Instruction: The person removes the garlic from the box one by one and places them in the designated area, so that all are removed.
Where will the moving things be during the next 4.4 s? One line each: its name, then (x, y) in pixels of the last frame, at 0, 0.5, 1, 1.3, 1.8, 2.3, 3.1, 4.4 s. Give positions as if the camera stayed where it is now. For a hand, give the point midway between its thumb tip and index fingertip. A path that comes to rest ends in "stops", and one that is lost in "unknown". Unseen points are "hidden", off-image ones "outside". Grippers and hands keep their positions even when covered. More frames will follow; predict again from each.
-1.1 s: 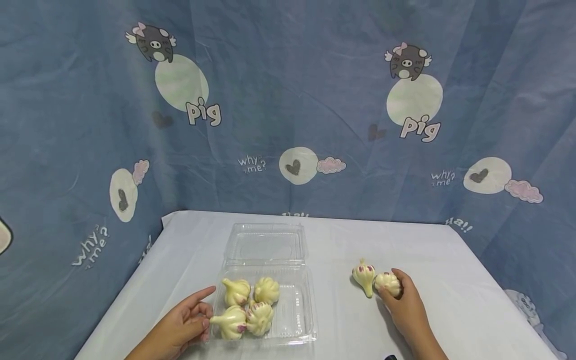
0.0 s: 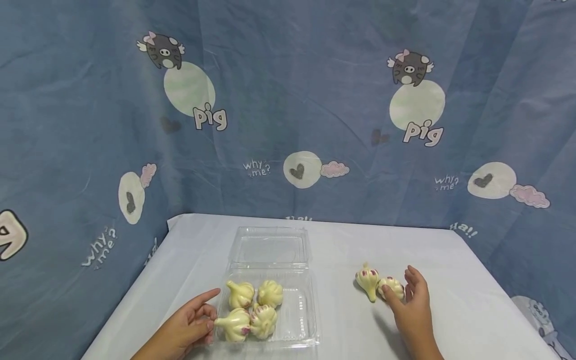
right hand: (383, 274) (373, 275) (346, 281) (326, 288) (300, 305) (279, 311) (256, 310) (248, 323)

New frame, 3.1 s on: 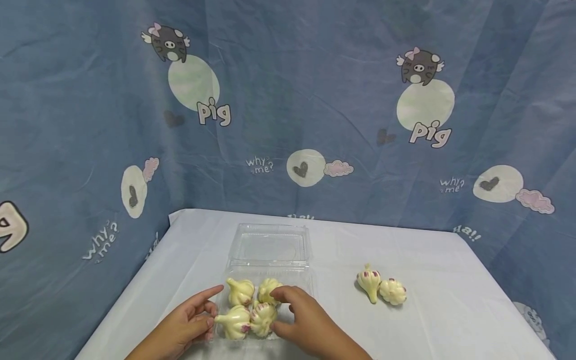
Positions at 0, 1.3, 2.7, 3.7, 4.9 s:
garlic bulb with purple streaks: (263, 319) (264, 321) (263, 318) (269, 304) (297, 294)
right hand: (257, 309) (248, 321) (248, 315) (255, 303) (282, 287)

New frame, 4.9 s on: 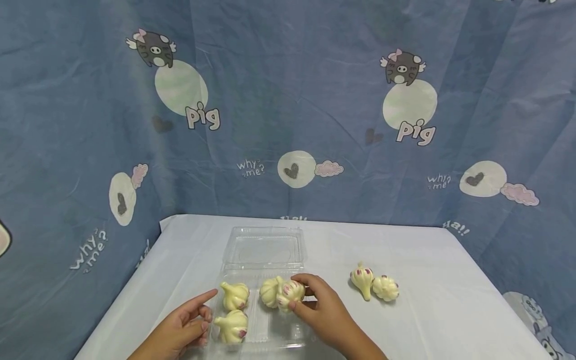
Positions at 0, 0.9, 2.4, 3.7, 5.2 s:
garlic bulb with purple streaks: (291, 295) (324, 281) (377, 279) (414, 288) (410, 295)
right hand: (276, 289) (309, 276) (363, 270) (405, 278) (400, 282)

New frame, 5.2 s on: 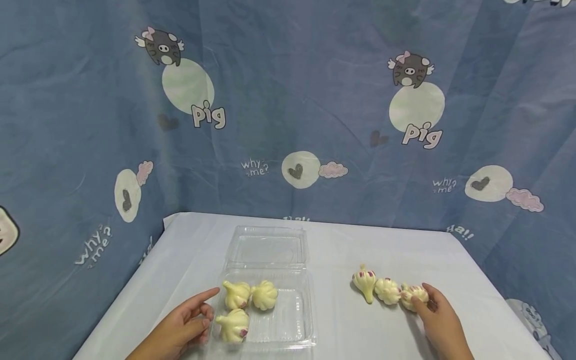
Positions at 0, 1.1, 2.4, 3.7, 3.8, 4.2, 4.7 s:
right hand: (404, 285) (325, 294) (270, 284) (248, 293) (248, 294) stops

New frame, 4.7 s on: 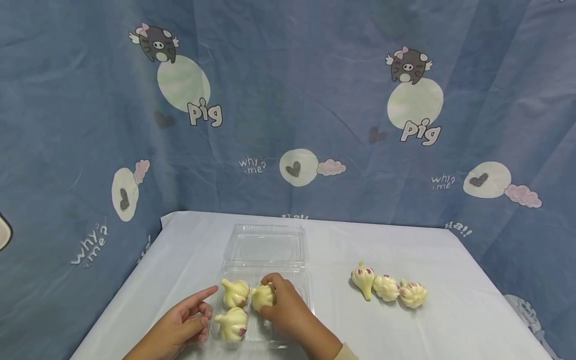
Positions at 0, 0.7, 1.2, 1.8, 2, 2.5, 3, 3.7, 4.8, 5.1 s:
pale yellow garlic bulb: (263, 298) (262, 289) (270, 284) (281, 283) (287, 283) (301, 282) (320, 285) (343, 295) (361, 307) (366, 308)
right hand: (249, 296) (248, 287) (254, 280) (266, 281) (272, 280) (288, 279) (307, 281) (327, 291) (346, 304) (351, 305)

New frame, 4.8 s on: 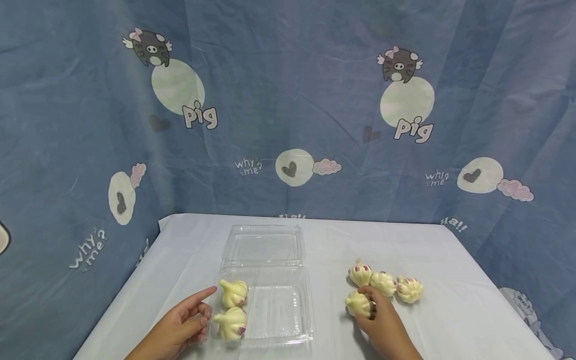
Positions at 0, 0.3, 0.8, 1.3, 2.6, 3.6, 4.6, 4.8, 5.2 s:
right hand: (344, 301) (349, 302) (349, 300) (349, 298) (287, 307) (239, 316) (217, 318) stops

